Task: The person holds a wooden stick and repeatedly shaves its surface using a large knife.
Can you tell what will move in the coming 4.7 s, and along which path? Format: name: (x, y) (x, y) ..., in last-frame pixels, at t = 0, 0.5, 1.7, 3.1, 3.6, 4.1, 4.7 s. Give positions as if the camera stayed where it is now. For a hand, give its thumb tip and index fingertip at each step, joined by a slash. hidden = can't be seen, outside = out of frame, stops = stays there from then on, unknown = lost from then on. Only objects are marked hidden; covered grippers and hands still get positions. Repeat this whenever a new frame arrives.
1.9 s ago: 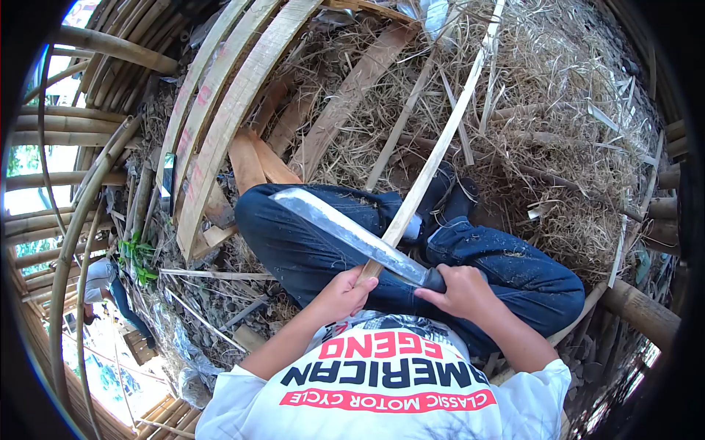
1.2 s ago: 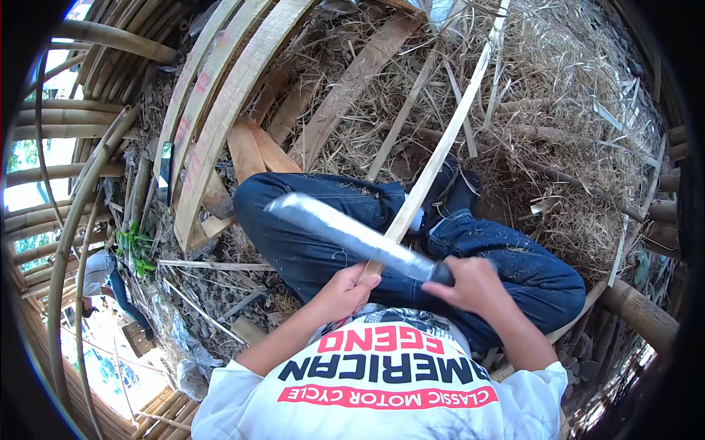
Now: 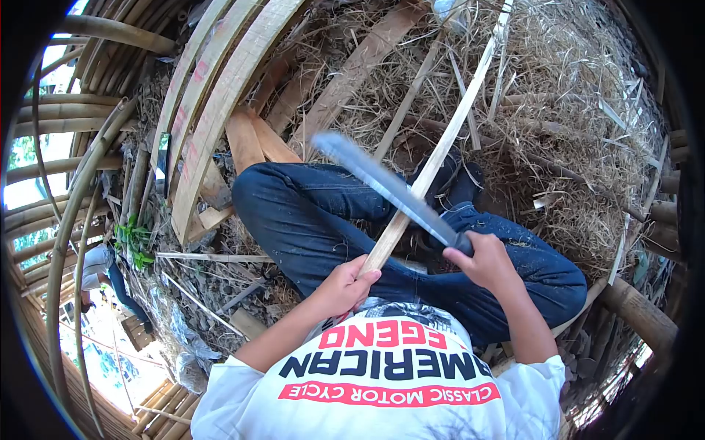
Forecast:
long pale bamboo strip: (454, 128) (455, 126) (480, 62) stops
black-handled machete: (405, 201) (393, 216) (409, 135) (411, 134) (403, 159) (409, 138) (401, 144)
left hand: (379, 272)/(378, 275) (378, 276)/(379, 278) (362, 257)/(355, 271) (365, 243)/(356, 255) (362, 246)/(343, 252) (363, 241)/(350, 249) (362, 249)/(354, 256)
right hand: (443, 254)/(467, 254) (436, 268)/(461, 259) (414, 220)/(428, 214) (449, 208)/(453, 204) (460, 217)/(461, 209) (451, 202)/(453, 198) (455, 204)/(457, 196)

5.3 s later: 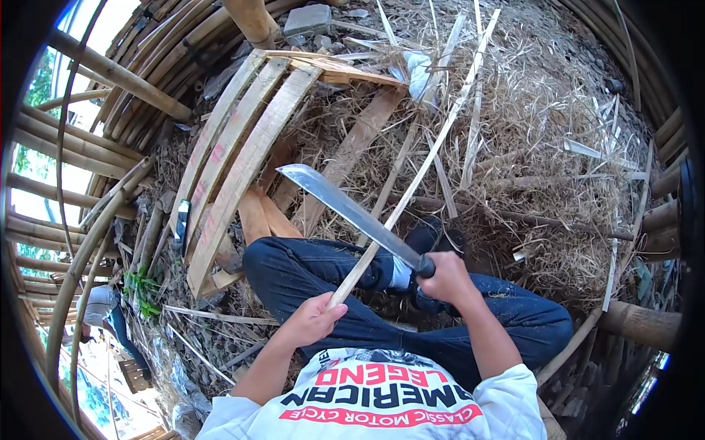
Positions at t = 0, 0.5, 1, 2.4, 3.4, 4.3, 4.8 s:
long pale bamboo strip: (439, 140) (439, 138) (440, 139) (446, 129) (444, 136) (413, 171) (424, 163)
black-handled machete: (372, 228) (402, 191) (419, 176) (440, 141) (487, 194) (355, 278) (362, 277)
right hand: (423, 274)/(423, 266) (429, 253)/(432, 250) (433, 244)/(436, 243) (454, 208)/(455, 207) (443, 250)/(446, 255) (407, 307)/(417, 297) (421, 306)/(432, 299)

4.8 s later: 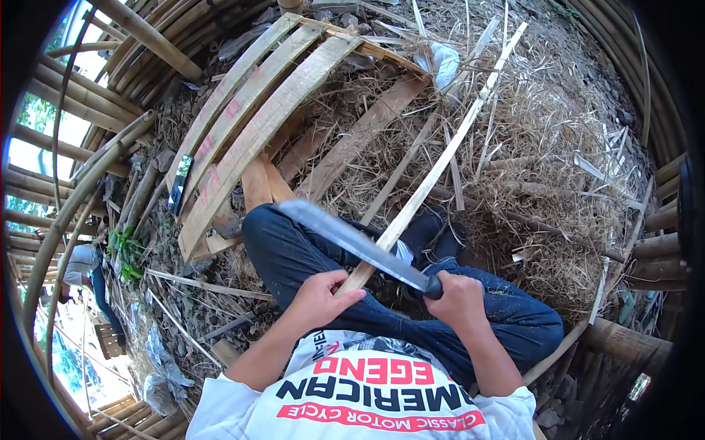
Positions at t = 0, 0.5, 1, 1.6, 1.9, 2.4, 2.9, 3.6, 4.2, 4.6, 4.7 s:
long pale bamboo strip: (453, 147) (453, 146) (454, 150) (450, 157) (452, 155) (456, 152) (453, 154) (448, 163) stops
black-handled machete: (372, 254) (372, 242) (409, 210) (386, 232) (395, 225) (401, 222) (426, 192) (427, 189) (426, 182) (430, 178) (433, 174)
left hand: (363, 295)/(348, 292) (360, 295)/(348, 297) (365, 293)/(356, 295) (361, 301)/(353, 303) (363, 302)/(355, 303) (362, 305)/(357, 305) (361, 305)/(354, 305) stops
right hand: (430, 290)/(442, 284) (432, 273)/(442, 264) (451, 259)/(462, 254) (441, 267)/(450, 260) (446, 266)/(456, 260) (456, 253)/(464, 247) (464, 237)/(471, 234) (465, 230)/(474, 227) (464, 229)/(473, 223) (465, 221)/(471, 219) (467, 220)/(473, 218)

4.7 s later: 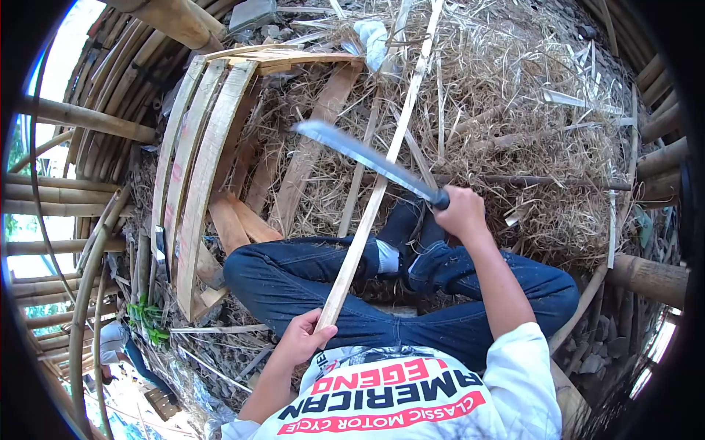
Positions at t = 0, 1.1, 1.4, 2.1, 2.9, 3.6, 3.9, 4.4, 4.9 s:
long pale bamboo strip: (394, 150) (396, 135) (401, 130) (396, 136) (398, 130) (384, 149) (364, 161) (355, 156) (353, 151)
black-handled machete: (386, 167) (393, 154) (395, 156) (402, 135) (406, 126) (395, 183) (383, 196) (391, 187) (397, 181)
left hand: (337, 328)/(333, 326) (328, 327)/(328, 326) (334, 325)/(335, 322) (331, 326)/(334, 321) (328, 328)/(331, 325) (325, 321)/(328, 325) (310, 314)/(308, 318) (305, 313)/(302, 314) (301, 307)/(296, 309)
right hand: (437, 205)/(444, 200) (438, 194)/(448, 191) (441, 194)/(449, 190) (439, 180)/(448, 179) (436, 182)/(440, 181) (398, 264)/(404, 270) (403, 258)/(406, 256) (418, 216)/(402, 235) (412, 209)/(400, 229)

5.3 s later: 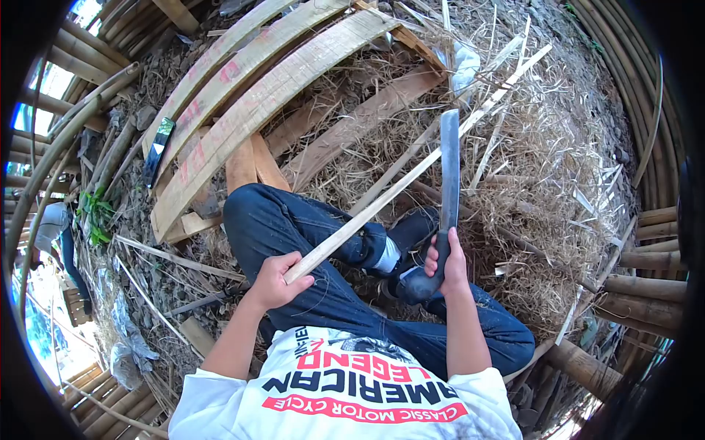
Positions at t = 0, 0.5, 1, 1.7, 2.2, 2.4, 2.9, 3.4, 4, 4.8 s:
long pale bamboo strip: (435, 155) (434, 156) (432, 154) (424, 162) (417, 160) (418, 160) (414, 164) (412, 163) (413, 168) (405, 168)
black-handled machete: (449, 196) (445, 196) (429, 205) (444, 211) (419, 217) (416, 218) (432, 220) (426, 217) (440, 222) (428, 225)
left hand: (310, 280)/(299, 276) (307, 284)/(297, 276) (303, 278)/(297, 274) (296, 279)/(296, 274) (291, 269)/(291, 267) (294, 271)/(293, 269) (293, 271)/(292, 269) (293, 270)/(293, 267) stops
right hand: (455, 228)/(435, 241) (458, 233)/(438, 247) (442, 246)/(422, 262) (452, 247)/(430, 260) (437, 260)/(419, 274) (431, 260)/(411, 275) (438, 257)/(418, 270) (441, 257)/(424, 270) (449, 257)/(430, 269) (442, 256)/(423, 272)

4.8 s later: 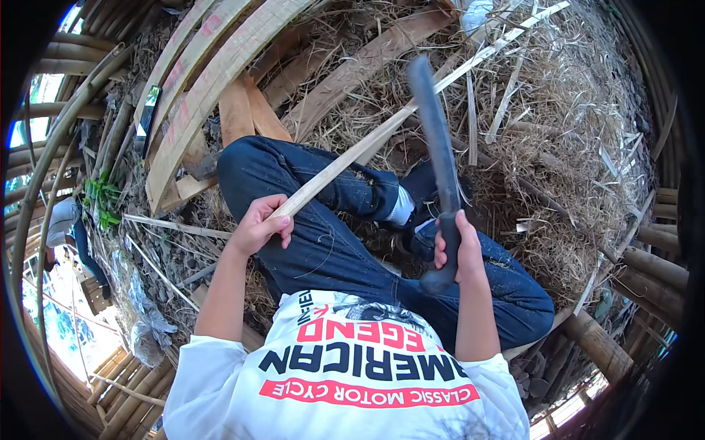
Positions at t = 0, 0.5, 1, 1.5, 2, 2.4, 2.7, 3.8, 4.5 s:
long pale bamboo strip: (414, 104) (415, 103) (415, 103) (414, 105) (411, 107) (411, 106) (410, 106) (406, 109) (400, 115)
black-handled machete: (444, 170) (414, 179) (426, 179) (436, 175) (437, 173) (426, 180) (432, 174) (435, 175) (413, 189)
right hand: (461, 208)/(439, 225) (442, 220)/(425, 237) (443, 218)/(422, 235) (451, 217)/(431, 235) (445, 221)/(428, 237) (447, 221)/(428, 237) (453, 217)/(434, 233) (454, 220)/(435, 235) (442, 227)/(424, 243)

